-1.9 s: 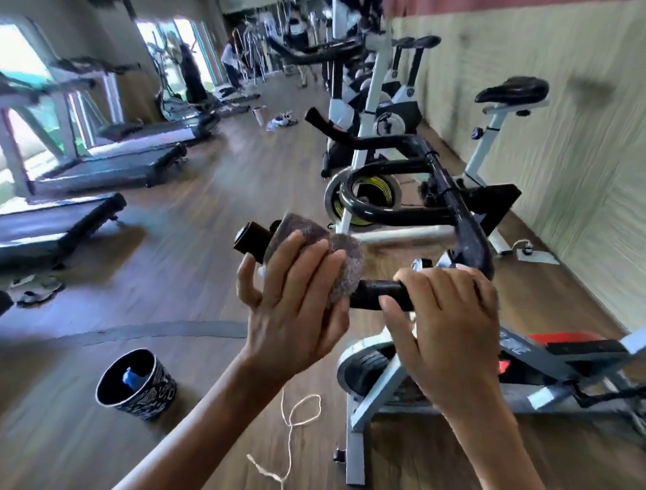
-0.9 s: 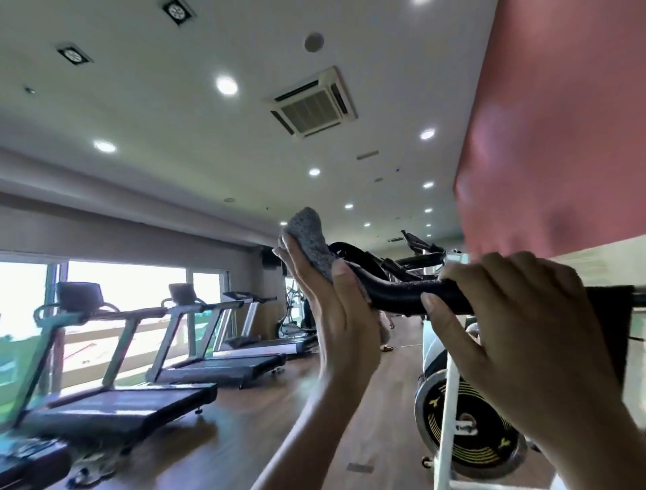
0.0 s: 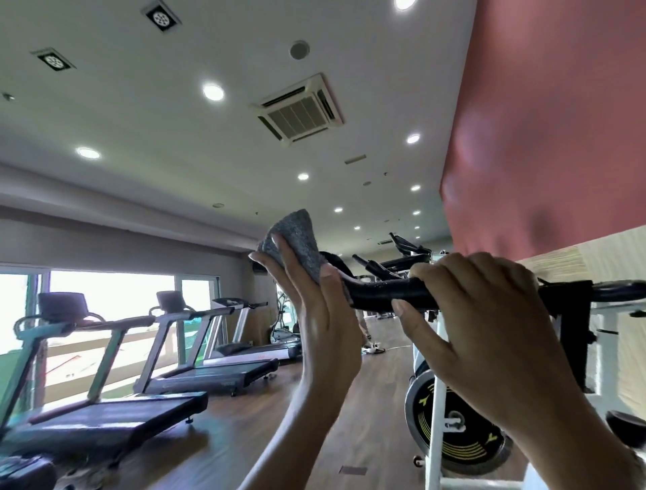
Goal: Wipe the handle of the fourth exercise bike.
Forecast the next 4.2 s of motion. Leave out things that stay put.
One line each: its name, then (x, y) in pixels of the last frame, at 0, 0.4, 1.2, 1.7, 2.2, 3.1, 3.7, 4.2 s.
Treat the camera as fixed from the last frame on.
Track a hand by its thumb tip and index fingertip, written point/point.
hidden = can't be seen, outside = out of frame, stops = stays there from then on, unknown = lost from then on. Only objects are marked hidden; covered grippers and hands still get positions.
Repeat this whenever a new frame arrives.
gray cleaning cloth: (297, 242) (297, 240) (339, 296) (313, 286) (403, 277) (407, 268) (486, 284) (498, 283)
left hand: (332, 264)/(285, 231) (323, 267)/(277, 221) (346, 306)/(328, 254) (276, 259)/(290, 219) (316, 264)/(322, 240) (318, 264)/(321, 231) (386, 281)/(376, 259) (399, 279)/(379, 251)
right hand: (405, 297)/(423, 283) (427, 285)/(418, 282) (332, 295)/(415, 282) (313, 286)/(336, 256) (407, 289)/(436, 244) (368, 284)/(379, 257) (510, 278)/(514, 242) (515, 290)/(522, 250)

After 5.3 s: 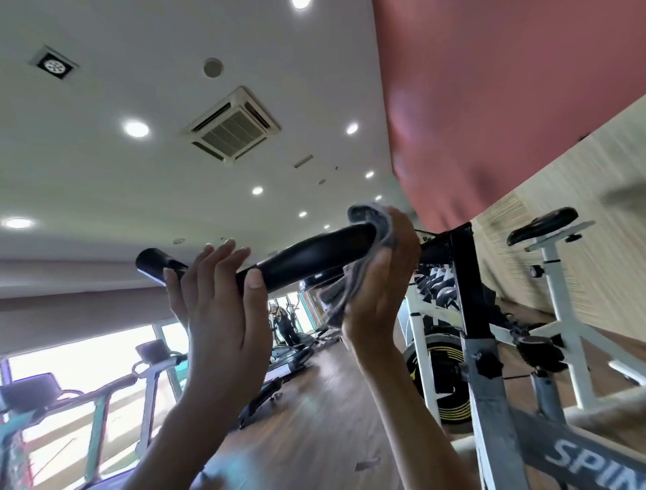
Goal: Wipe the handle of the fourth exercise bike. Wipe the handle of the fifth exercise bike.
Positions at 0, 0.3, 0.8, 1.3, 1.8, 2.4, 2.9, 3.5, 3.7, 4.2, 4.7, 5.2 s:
gray cleaning cloth: (371, 248) (337, 247) (258, 292) (258, 289) (297, 283) (301, 249) (353, 262) (370, 249) (369, 245) hidden hidden hidden
left hand: (243, 270)/(248, 254) (246, 271)/(252, 254) (181, 265)/(204, 251) (185, 256)/(187, 284) (173, 261)/(174, 280) (188, 282)/(233, 286) (228, 315)/(245, 294) (217, 278)/(241, 296) (212, 261)/(233, 301) (113, 196)/(165, 304) unknown
right hand: (389, 239)/(381, 210) (352, 237)/(353, 209) (242, 271)/(264, 256) (254, 257)/(282, 275) (305, 244)/(331, 263) (282, 244)/(327, 240) (349, 244)/(384, 218) (352, 254)/(386, 232) (357, 249)/(388, 225) unknown

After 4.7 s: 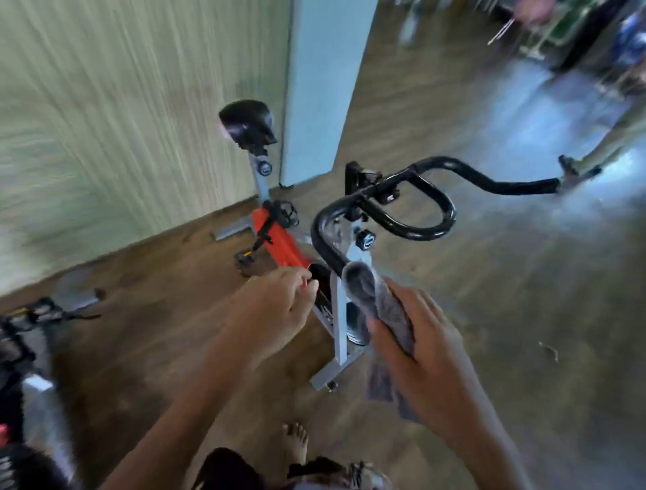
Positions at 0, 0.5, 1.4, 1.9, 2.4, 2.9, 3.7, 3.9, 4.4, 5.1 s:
gray cleaning cloth: (382, 313) (409, 291) (406, 279) (379, 269) (397, 314) (385, 293) (383, 269) (357, 272) (361, 273) (399, 303)
left hand: (315, 280)/(310, 279) (336, 250)/(330, 255) (335, 251)/(331, 256) (333, 250)/(334, 252) (331, 250)/(333, 249) (330, 250)/(333, 250) (332, 251)/(335, 250) (334, 249)/(337, 249) (329, 253)/(334, 257) (324, 260)/(333, 260)
right hand: (368, 317)/(366, 278) (421, 279)/(418, 272) (416, 277)/(426, 289) (385, 277)/(402, 267) (410, 280)/(410, 291) (388, 263)/(391, 286) (387, 264)/(400, 280) (358, 276)/(381, 271) (354, 277)/(377, 267) (380, 296)/(419, 312)

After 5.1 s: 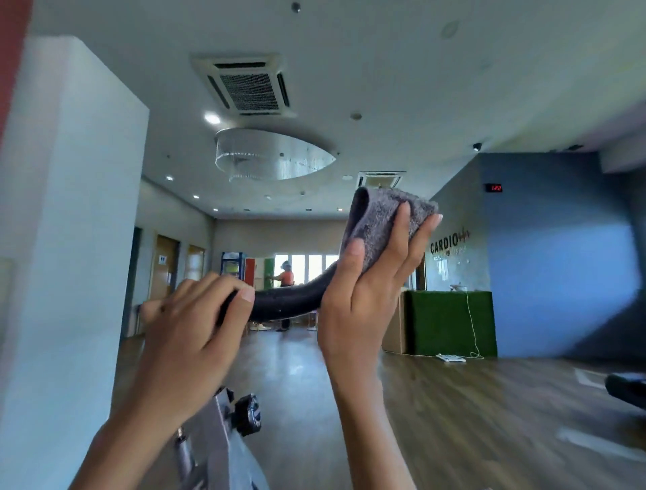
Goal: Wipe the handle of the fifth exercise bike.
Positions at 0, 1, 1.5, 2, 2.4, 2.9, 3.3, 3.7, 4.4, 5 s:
gray cleaning cloth: (382, 222) (348, 243) (289, 310) (271, 327) (309, 297) (279, 291) (244, 297) (206, 309) (201, 308) (193, 315)
left hand: (244, 290)/(251, 315) (239, 290)/(252, 307) (212, 299)/(237, 288) (244, 301)/(231, 283) (304, 310)/(293, 273) (295, 308)/(279, 269) (275, 315)/(254, 277) (219, 317)/(191, 282) (215, 317)/(182, 290) (190, 315)/(171, 290)
right hand: (358, 242)/(404, 206) (338, 269)/(362, 220) (308, 317)/(291, 256) (259, 340)/(269, 281) (360, 249)/(350, 252) (364, 256)/(349, 250) (364, 257)/(344, 243) (358, 262)/(343, 247) (299, 285)/(309, 288) (283, 296)/(298, 285)

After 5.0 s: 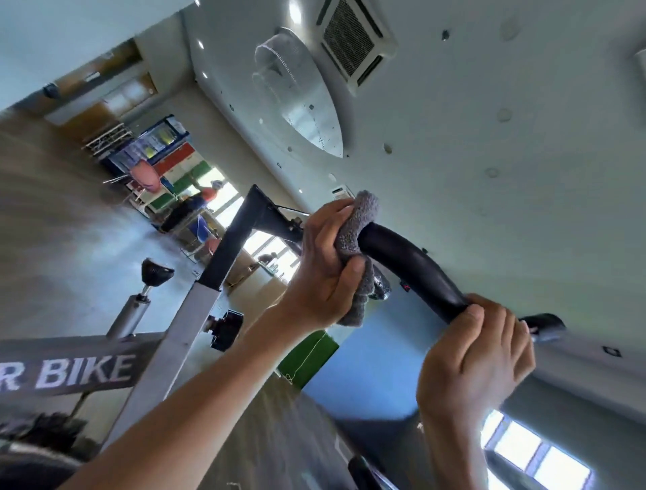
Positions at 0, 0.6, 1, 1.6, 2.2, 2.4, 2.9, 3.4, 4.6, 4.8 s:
gray cleaning cloth: (355, 242) (364, 243) (393, 252) (464, 314) (460, 324) (460, 320) (363, 249) (350, 250) (424, 261) (416, 257)
left hand: (359, 241)/(351, 200) (369, 244)/(369, 203) (398, 268)/(394, 226) (467, 338)/(469, 293) (478, 318)/(436, 308) (479, 322)/(436, 308) (377, 247)/(335, 214) (364, 249)/(329, 212) (468, 306)/(444, 314) (453, 285)/(416, 291)
right hand: (481, 319)/(460, 307) (480, 316)/(456, 306) (478, 309)/(449, 305) (534, 313)/(502, 323) (499, 319)/(504, 335) (496, 323)/(496, 337) (495, 335)/(497, 342) (494, 333)/(500, 343) (497, 324)/(498, 334) (502, 327)/(499, 335)

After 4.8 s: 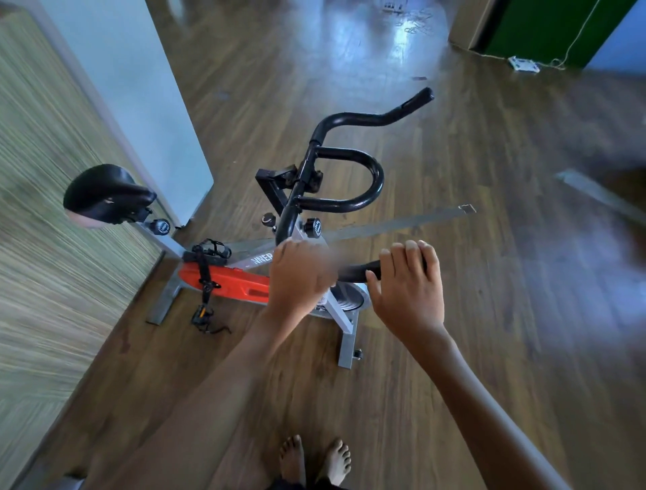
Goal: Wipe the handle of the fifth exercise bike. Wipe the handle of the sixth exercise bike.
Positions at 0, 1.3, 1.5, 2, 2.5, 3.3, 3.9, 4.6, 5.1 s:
gray cleaning cloth: (311, 242) (464, 328) (517, 295) (519, 200) (489, 123) (427, 110) (437, 76) (413, 90) (413, 92)
left hand: (331, 257)/(320, 258) (473, 305)/(455, 310) (521, 272)/(509, 286) (515, 183)/(507, 195) (485, 111)/(483, 121) (420, 107)/(427, 113) (456, 70)/(447, 74) (417, 82)/(413, 96) (417, 88)/(414, 96)
right hand: (375, 269)/(394, 261) (509, 339)/(516, 340) (552, 306)/(550, 306) (566, 197)/(559, 201) (509, 121)/(501, 126) (409, 98)/(394, 109) (404, 69)/(405, 77) (371, 113)/(359, 133) (373, 111)/(359, 134)

